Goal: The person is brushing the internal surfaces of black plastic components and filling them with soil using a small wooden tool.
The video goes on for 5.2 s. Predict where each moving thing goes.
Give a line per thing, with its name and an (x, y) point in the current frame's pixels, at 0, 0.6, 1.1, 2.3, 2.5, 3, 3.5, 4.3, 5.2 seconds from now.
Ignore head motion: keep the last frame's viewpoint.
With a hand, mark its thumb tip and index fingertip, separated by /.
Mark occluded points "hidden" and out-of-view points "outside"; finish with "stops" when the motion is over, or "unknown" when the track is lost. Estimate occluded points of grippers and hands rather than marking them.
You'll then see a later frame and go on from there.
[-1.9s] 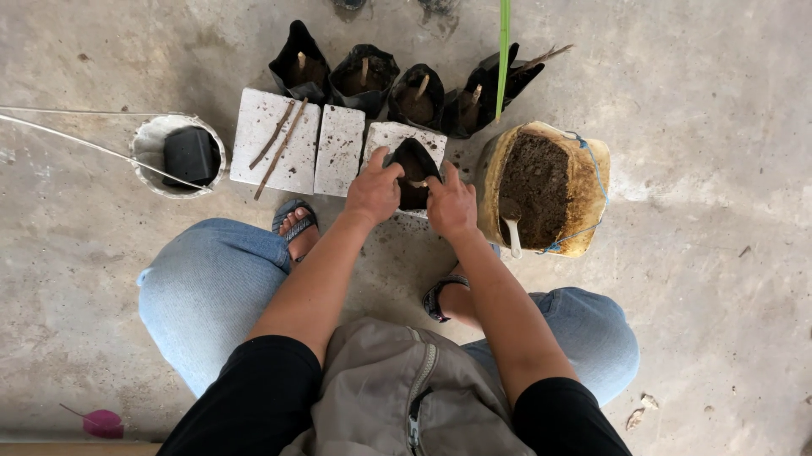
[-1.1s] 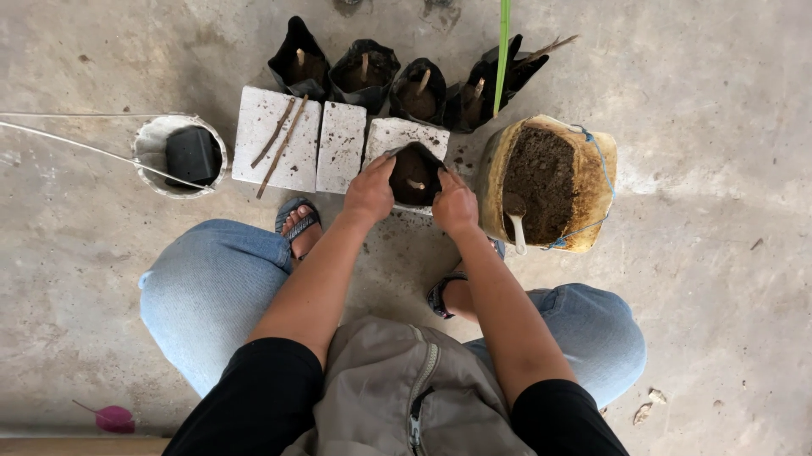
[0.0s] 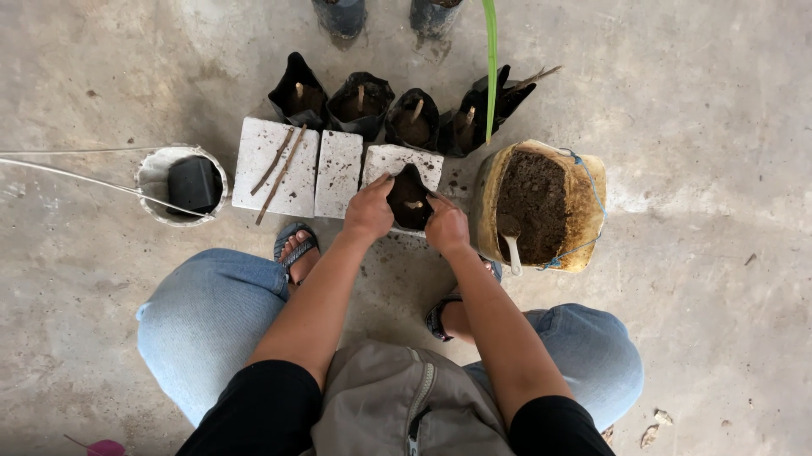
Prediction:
soil-filled black polybag with cutting: (410, 200) (437, 78) (451, 38) (443, 69) stops
left hand: (389, 203)/(393, 177) (408, 72)/(421, 39) (424, 37)/(435, 5) (391, 77)/(410, 57) (333, 133)/(354, 104) (292, 207)/(296, 173) (282, 203)/(284, 175) (278, 200)/(281, 174) (167, 216)/(173, 204)
right hand: (434, 214)/(429, 198) (468, 99)/(458, 77) (489, 48)/(477, 27) (442, 155)/(443, 129) (434, 199)/(436, 174) (465, 273)/(473, 239) (467, 270)/(483, 238) (470, 271)/(483, 239) (462, 275)/(463, 257)

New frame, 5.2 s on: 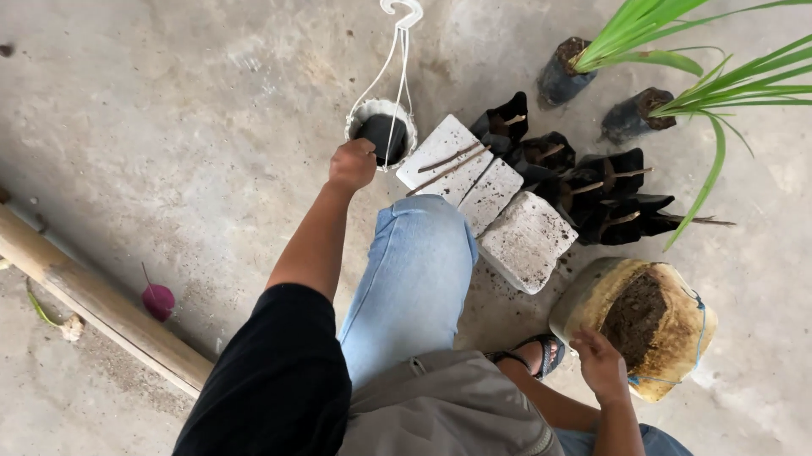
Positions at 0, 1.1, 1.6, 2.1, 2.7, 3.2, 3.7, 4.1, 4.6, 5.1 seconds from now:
empty black polybag: (382, 137) (386, 139) (381, 137) (380, 137) (354, 127) (337, 122) (571, 217) (625, 293) (605, 312) (590, 307)
left hand: (369, 153)/(373, 146) (381, 136)/(379, 144) (365, 136)/(363, 139) (370, 127)/(363, 130) (332, 121)/(329, 104) (299, 119)/(304, 117) (533, 179)/(542, 168) (602, 269)/(627, 269) (610, 320)/(635, 314) (609, 327)/(599, 297)
right hand: (577, 341)/(579, 327) (563, 344)/(566, 337) (560, 346)/(564, 339) (556, 349)/(560, 341) (555, 348)/(562, 341) (554, 342)/(561, 333) (598, 329)/(600, 298) (661, 338)/(661, 323) (638, 323)/(628, 324) (631, 312)/(605, 319)

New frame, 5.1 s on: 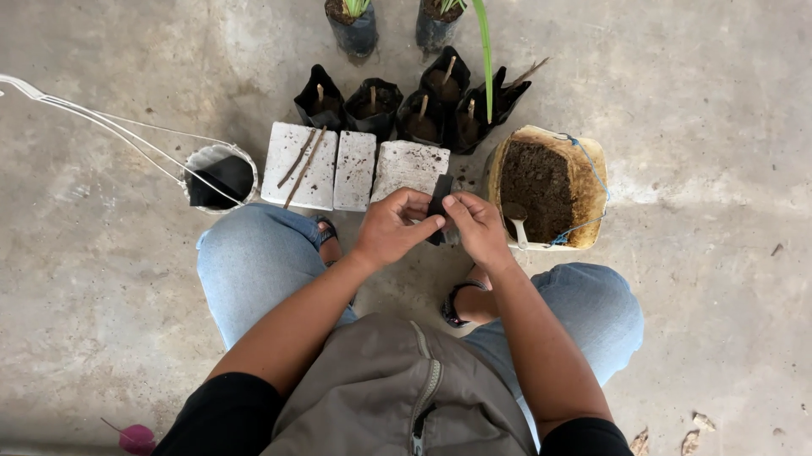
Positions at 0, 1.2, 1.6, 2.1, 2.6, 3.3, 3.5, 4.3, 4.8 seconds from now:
empty black polybag: (439, 209) (435, 203) (434, 203) (433, 205) (431, 206) (430, 208) (431, 206) (426, 195) (429, 210)
left hand: (439, 218)/(428, 198) (439, 216)/(431, 198) (434, 211)/(431, 198) (434, 209)/(431, 201) (419, 203)/(427, 208) (417, 202)/(423, 211) (414, 200)/(420, 204) (395, 196)/(402, 187) (402, 218)/(418, 188)
right hand: (450, 194)/(440, 213) (440, 196)/(436, 201) (439, 196)/(433, 202) (440, 197)/(433, 202) (441, 199)/(432, 205) (439, 209)/(436, 205) (445, 206)/(445, 209) (460, 202)/(456, 199) (461, 213)/(452, 187)

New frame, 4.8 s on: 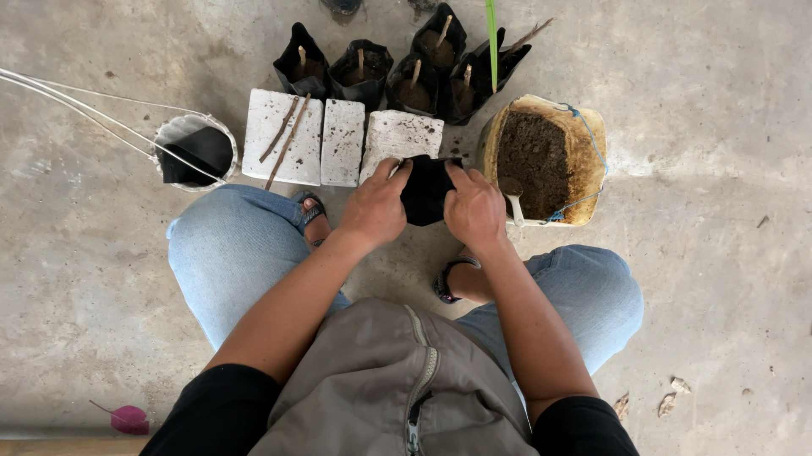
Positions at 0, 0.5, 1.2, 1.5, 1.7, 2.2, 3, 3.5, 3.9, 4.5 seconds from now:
empty black polybag: (425, 189) (423, 189) (424, 178) (441, 178) (452, 181) (449, 198) (434, 203) stops
left hand: (396, 198)/(413, 165) (396, 183)/(401, 166) (400, 196)/(404, 175) (415, 205)/(416, 188) (422, 217)/(430, 201) (413, 227)/(432, 191) (430, 240)/(449, 216) (427, 241)/(450, 214) (424, 242)/(448, 215) (427, 241)/(452, 222)
right hand: (459, 191)/(449, 164) (452, 190)/(452, 177) (432, 206)/(436, 186) (426, 203)/(421, 178) (426, 204)/(416, 201) (427, 208)/(417, 204) (424, 210)/(415, 204) (417, 211)/(409, 205) stops

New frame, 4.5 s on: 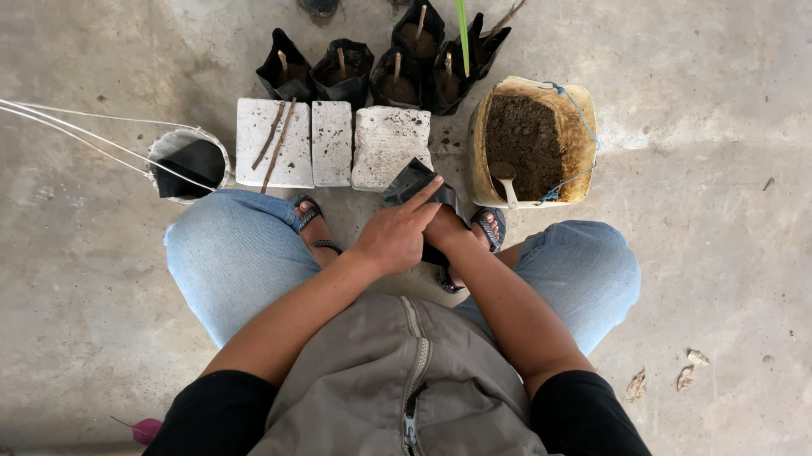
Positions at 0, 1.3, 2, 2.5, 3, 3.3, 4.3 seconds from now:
empty black polybag: (422, 193) (432, 200) (428, 202) (411, 191) (411, 182) (418, 184) (396, 198)
left hand: (418, 226)/(441, 206) (398, 207)/(415, 186) (395, 210)/(410, 181) (380, 196)/(384, 162) (377, 196)/(379, 159) (398, 201)/(401, 177) (419, 225)/(416, 208)
right hand: (405, 205)/(398, 198) (407, 209)/(401, 200) (405, 212)/(408, 204) (430, 180)/(430, 168) (446, 186)/(446, 163) (444, 188)/(441, 164) (428, 200)/(423, 178)

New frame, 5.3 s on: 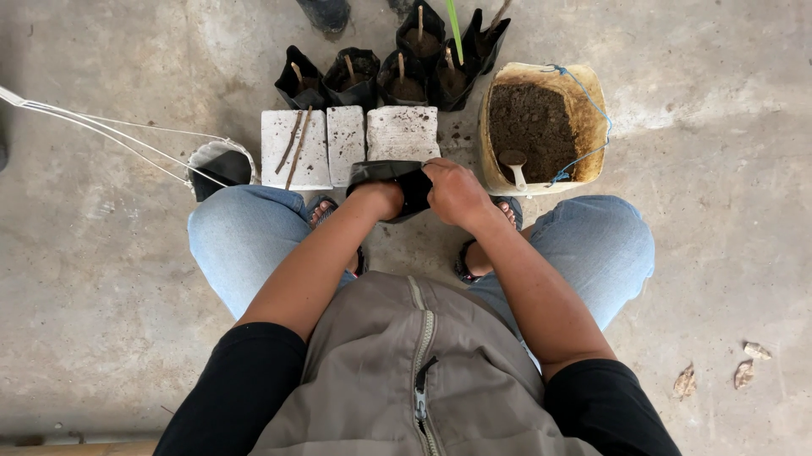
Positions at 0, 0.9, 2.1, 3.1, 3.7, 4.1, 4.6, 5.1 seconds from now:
empty black polybag: (393, 187) (404, 199) (413, 190) (414, 176) (416, 182) (415, 179) (409, 159) (407, 140)
left hand: (412, 200)/(409, 186) (417, 200)/(423, 195) (408, 202)/(409, 188) (380, 185)/(381, 148) (397, 187)/(402, 148) (394, 185)/(401, 151) (373, 170)/(375, 135) (379, 156)/(376, 128)
right hand: (430, 189)/(423, 168) (430, 188)/(420, 167) (441, 178)/(438, 156) (449, 184)/(450, 155) (412, 197)/(403, 168) (424, 197)/(418, 150) (513, 114)/(521, 104) (513, 173)/(520, 177)

